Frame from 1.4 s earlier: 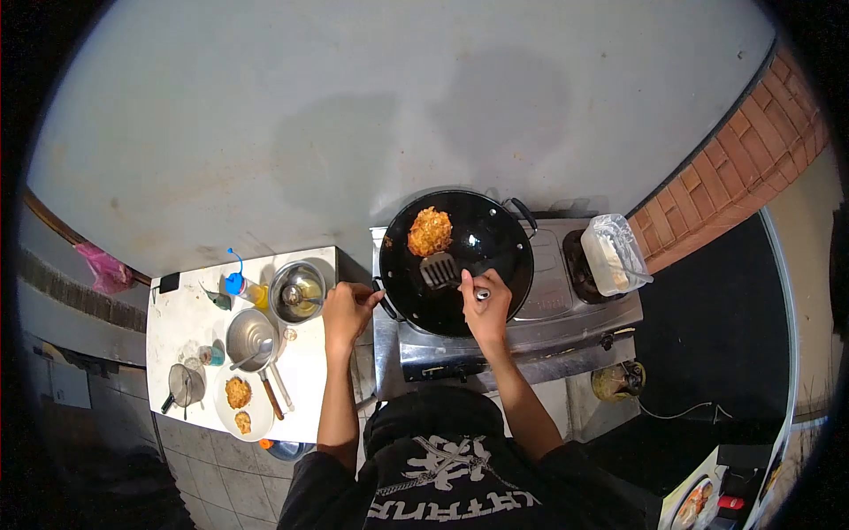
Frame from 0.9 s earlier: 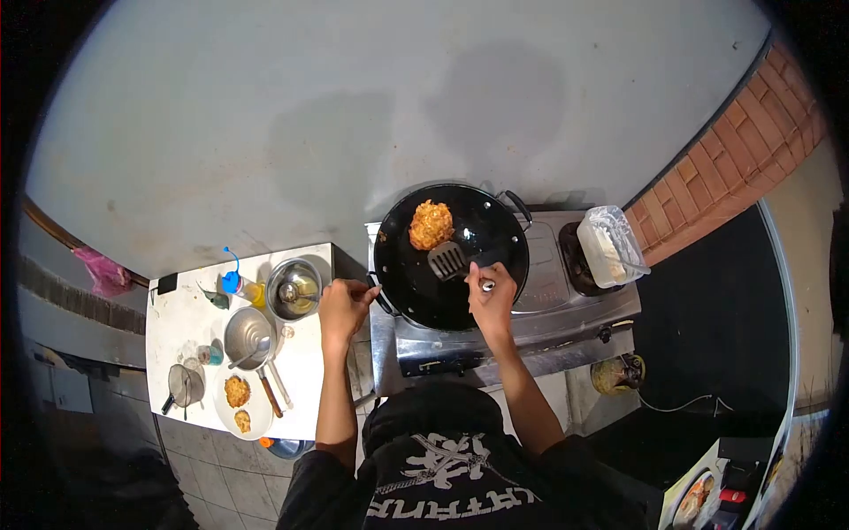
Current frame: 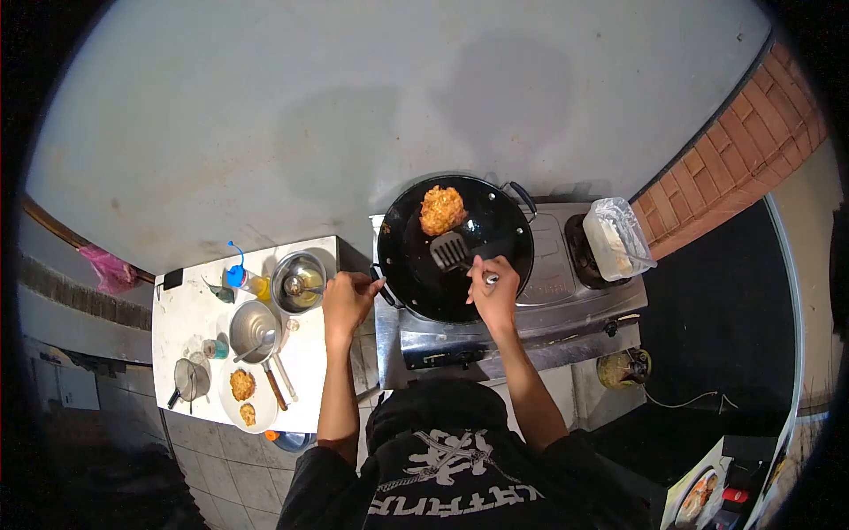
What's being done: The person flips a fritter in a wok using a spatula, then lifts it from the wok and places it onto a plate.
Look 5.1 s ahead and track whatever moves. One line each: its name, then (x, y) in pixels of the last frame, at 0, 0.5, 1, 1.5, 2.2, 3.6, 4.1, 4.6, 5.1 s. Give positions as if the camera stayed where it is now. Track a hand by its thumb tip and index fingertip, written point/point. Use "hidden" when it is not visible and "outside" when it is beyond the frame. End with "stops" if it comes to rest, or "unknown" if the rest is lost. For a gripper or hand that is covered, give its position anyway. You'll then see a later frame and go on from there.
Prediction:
slotted metal spatula: (462, 260) (456, 262) (467, 257) (479, 262) (486, 258) (450, 260) (458, 286) (459, 281) (483, 267)
large golden fritter: (442, 211) (441, 213) (464, 207) (487, 213) (467, 220) (422, 234) (429, 255) (428, 255) (439, 248)
left hand: (381, 281)/(367, 283) (382, 279)/(367, 282) (382, 280)/(367, 282) (381, 278)/(366, 282) (381, 277)/(367, 284) (379, 285)/(367, 282) (379, 286)/(368, 284) (377, 286)/(367, 286) (366, 295)/(362, 299)
right hand: (474, 258)/(470, 275) (480, 253)/(476, 270) (489, 251)/(483, 266) (504, 255)/(499, 269) (502, 259)/(498, 269) (466, 266)/(464, 278) (464, 308)/(468, 308) (474, 300)/(473, 302) (519, 263)/(516, 278)

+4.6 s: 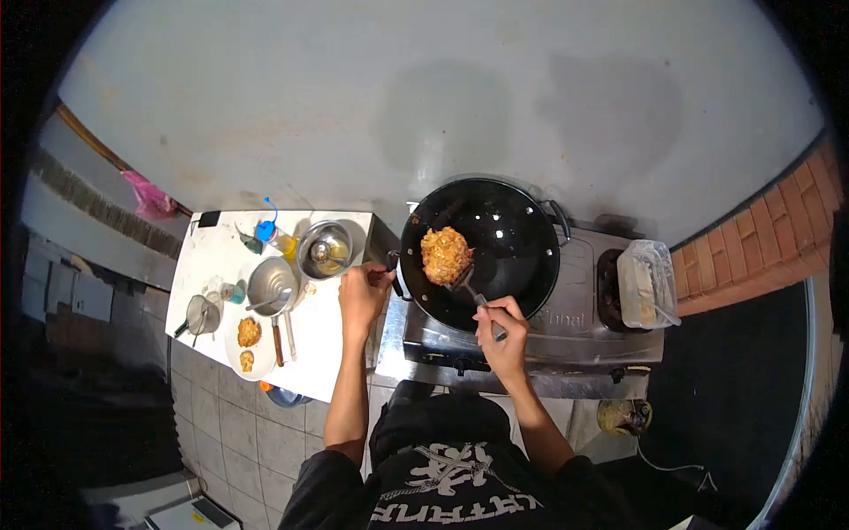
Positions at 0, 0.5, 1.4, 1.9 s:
slotted metal spatula: (470, 289) (494, 282) (237, 352) (245, 335)
large golden fritter: (446, 256) (455, 251) (213, 348) (227, 332)
left hand: (391, 274)/(382, 271) (376, 280)/(374, 283) (241, 408)/(257, 409) (243, 424)/(254, 425)
right hand: (480, 312)/(478, 313) (531, 287)/(525, 301) (244, 343)/(250, 352) (247, 341)/(250, 341)

